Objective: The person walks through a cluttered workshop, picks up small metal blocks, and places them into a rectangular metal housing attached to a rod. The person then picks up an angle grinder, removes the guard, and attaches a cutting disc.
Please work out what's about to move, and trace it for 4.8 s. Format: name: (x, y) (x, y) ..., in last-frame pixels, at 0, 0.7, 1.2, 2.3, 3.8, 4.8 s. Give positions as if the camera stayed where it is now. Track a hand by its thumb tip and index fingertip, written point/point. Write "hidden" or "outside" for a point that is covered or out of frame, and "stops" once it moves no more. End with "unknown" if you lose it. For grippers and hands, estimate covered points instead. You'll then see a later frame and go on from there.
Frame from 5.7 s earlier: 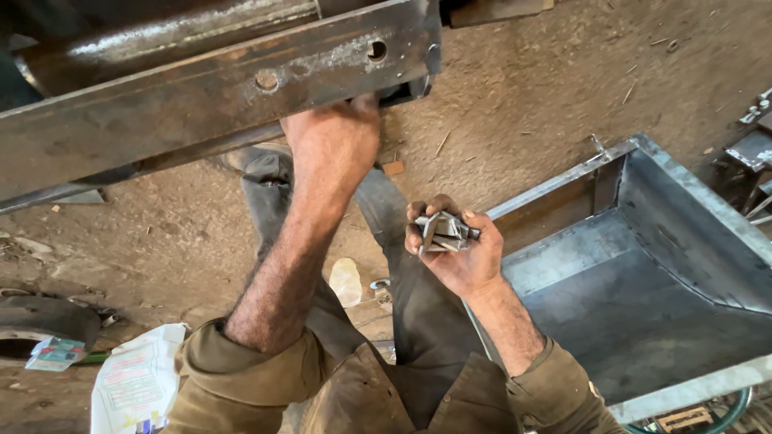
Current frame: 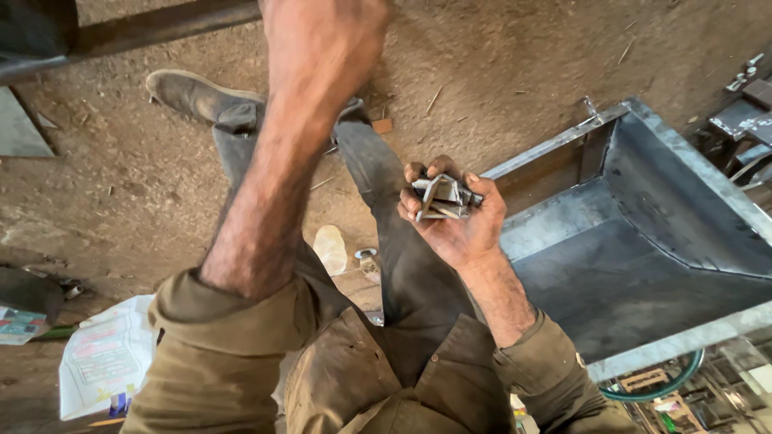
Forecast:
bunch of small metal plates and blocks: (444, 197) (465, 197) (460, 218) (447, 211) (444, 224) (434, 220)
small flat metal block: hidden outside (376, 14) outside hidden hidden
left hand: outside/(360, 3) outside (376, 55)/(360, 33) outside outside outside
right hand: (477, 177)/(438, 174) (499, 179)/(460, 173) (491, 194)/(452, 189) (479, 193)/(440, 188) (475, 204)/(438, 201) (466, 203)/(427, 199)

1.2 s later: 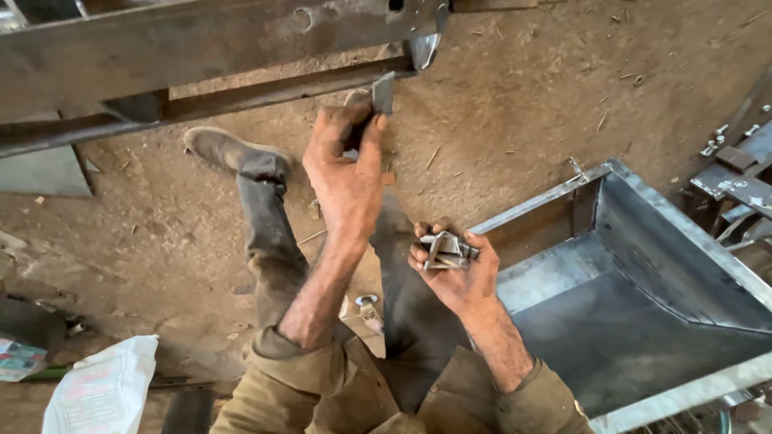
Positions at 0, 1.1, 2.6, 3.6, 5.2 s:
bunch of small metal plates and blocks: (446, 251) (435, 245) (434, 256) (425, 252) (423, 251)
small flat metal block: (381, 94) (348, 53) hidden hidden hidden
left hand: (380, 121)/(369, 106) (339, 60)/(325, 63) (390, 58)/(372, 54) (391, 67)/(373, 61) (396, 64)/(379, 58)
right hand: (472, 231)/(440, 226) (462, 230)/(430, 225) (459, 239)/(428, 236) (451, 238)/(419, 234) (450, 236)/(418, 233)

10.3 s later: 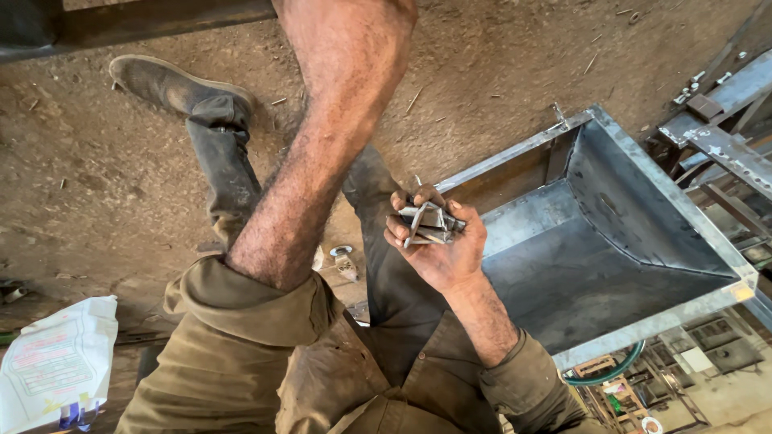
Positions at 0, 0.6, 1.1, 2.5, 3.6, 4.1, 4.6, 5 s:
bunch of small metal plates and blocks: (428, 223) (429, 222) (429, 223) outside outside outside outside outside
right hand: (459, 205)/(423, 202) (460, 203)/(424, 199) (459, 204)/(424, 199) outside unknown

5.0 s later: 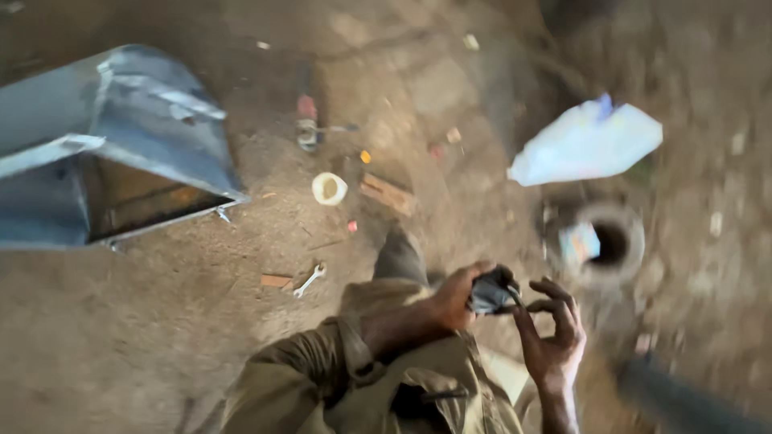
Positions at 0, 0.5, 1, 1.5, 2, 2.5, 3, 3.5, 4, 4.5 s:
bunch of small metal plates and blocks: (490, 293) (436, 196) (337, 162) (309, 59) (192, 92) (74, 78) (144, 75) (257, 7) outside outside
small flat metal block: (514, 295) (415, 214) (321, 136) (276, 7) hidden hidden hidden hidden outside (530, 113)
left hand: (486, 266)/(504, 277) (421, 176)/(435, 175) (312, 150)/(332, 134) (280, 50)/(291, 37) (173, 93)/(179, 80) (55, 68)/(70, 60) (152, 51)/(171, 58) outside outside outside
right hand: (514, 308)/(528, 310) (418, 216)/(422, 196) (337, 142)/(331, 123) (288, 2)/outside (162, 46)/(150, 32) (108, 43)/(107, 31) (126, 13)/outside outside outside (534, 96)/(531, 109)

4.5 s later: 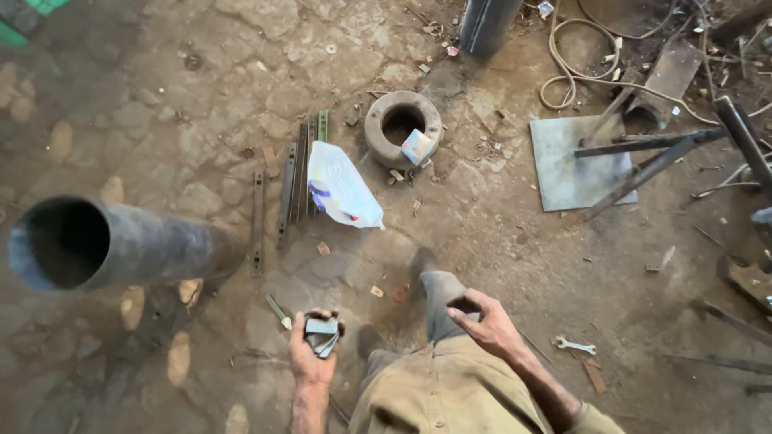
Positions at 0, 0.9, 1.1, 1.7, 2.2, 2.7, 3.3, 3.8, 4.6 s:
bunch of small metal plates and blocks: (321, 335) outside outside outside outside outside outside outside outside
small flat metal block: (463, 306) hidden hidden hidden hidden hidden outside outside outside
left hand: (300, 314)/(317, 313) outside outside outside outside outside outside outside outside
right hand: (451, 312)/(452, 304) outside outside outside outside outside outside outside outside

